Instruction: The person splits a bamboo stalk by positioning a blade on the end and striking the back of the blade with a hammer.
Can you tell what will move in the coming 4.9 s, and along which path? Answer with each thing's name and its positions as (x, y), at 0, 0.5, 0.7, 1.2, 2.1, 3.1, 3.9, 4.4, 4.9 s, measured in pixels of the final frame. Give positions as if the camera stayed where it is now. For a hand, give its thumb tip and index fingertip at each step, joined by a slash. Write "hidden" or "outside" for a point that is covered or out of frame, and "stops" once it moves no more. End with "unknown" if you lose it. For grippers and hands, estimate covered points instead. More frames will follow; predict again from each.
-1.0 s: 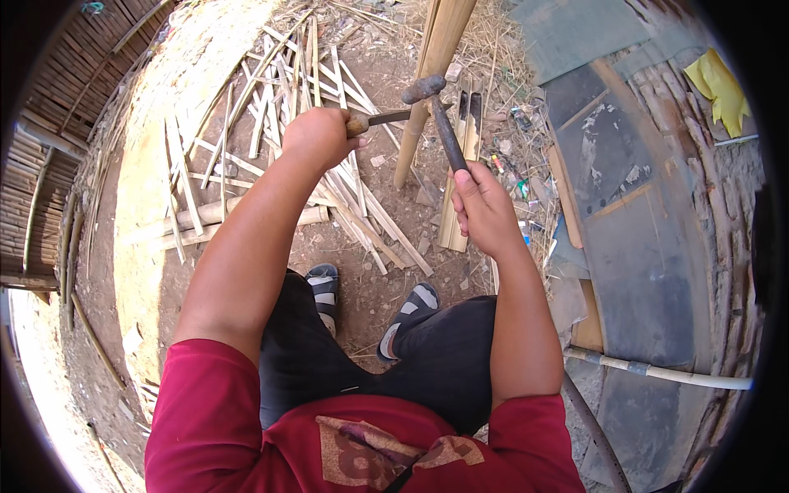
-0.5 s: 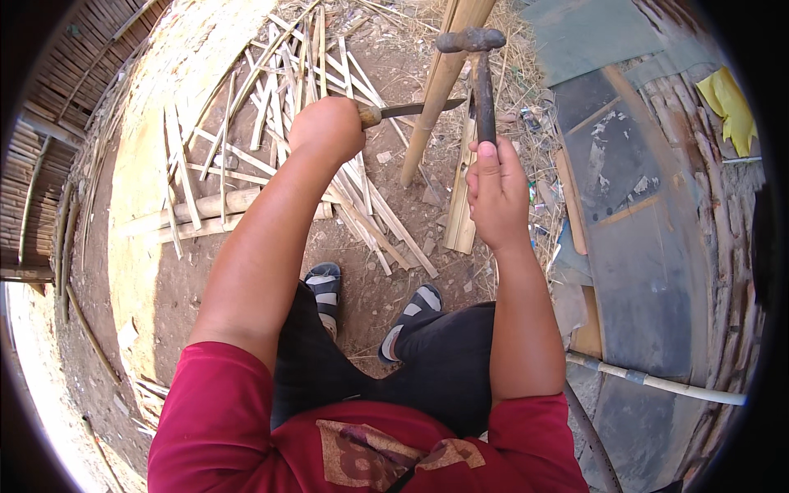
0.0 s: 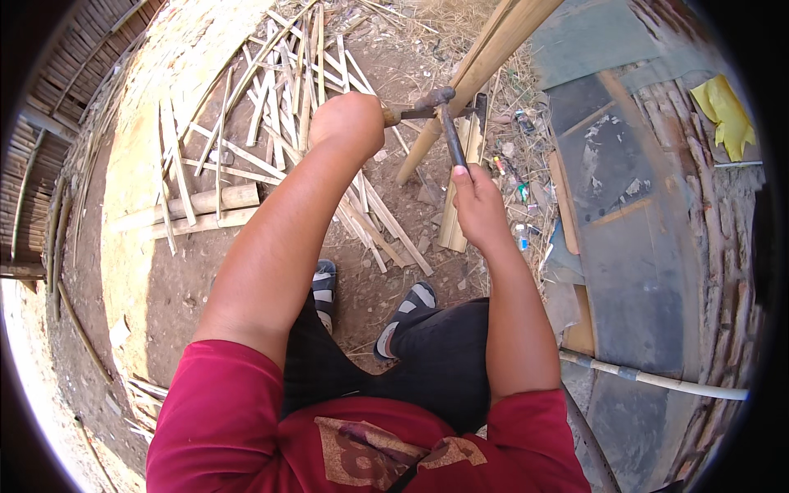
hammer with dark handle: (450, 129) (474, 101) (431, 129) (491, 99) (429, 130) (509, 110) (523, 103) (489, 116) (523, 107)
long knife with wooden handle: (412, 115) (398, 118) (400, 117) (404, 119) (390, 120) (389, 119) (389, 120) (395, 123) (396, 121)
long bamboo stalk: (473, 74) (450, 78) (455, 73) (460, 77) (449, 65) (439, 69) (435, 82) stops
left hand: (359, 131)/(358, 127) (350, 134)/(344, 132) (347, 139)/(346, 135) (350, 139)/(350, 135) (342, 141)/(339, 138) (345, 137)/(337, 135) (349, 136)/(338, 136) (360, 131)/(343, 134) (358, 132)/(343, 132)
right hand: (462, 161)/(457, 177) (473, 151)/(464, 165) (450, 163)/(450, 175) (473, 158)/(465, 169) (447, 164)/(448, 171) (508, 146)/(504, 155) (501, 146)/(497, 162) (499, 144)/(495, 158) (506, 147)/(499, 157)

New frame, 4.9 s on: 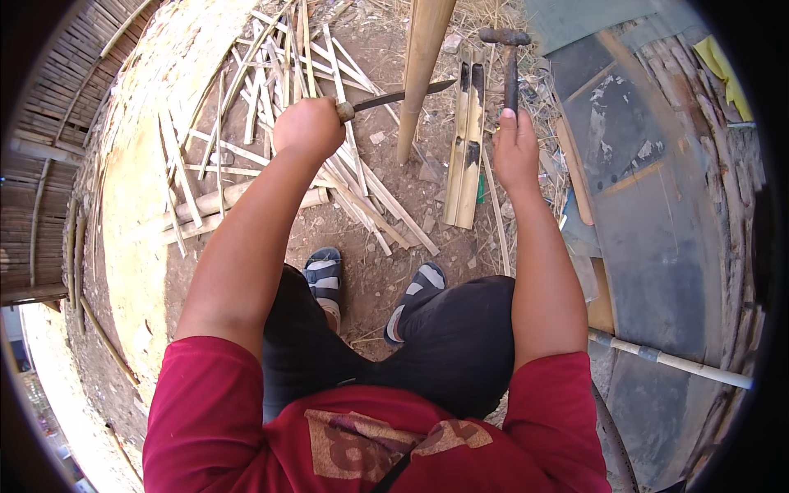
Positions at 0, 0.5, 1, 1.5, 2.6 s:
hammer with dark handle: (512, 71) (485, 92) (506, 71) (469, 86) (508, 61)

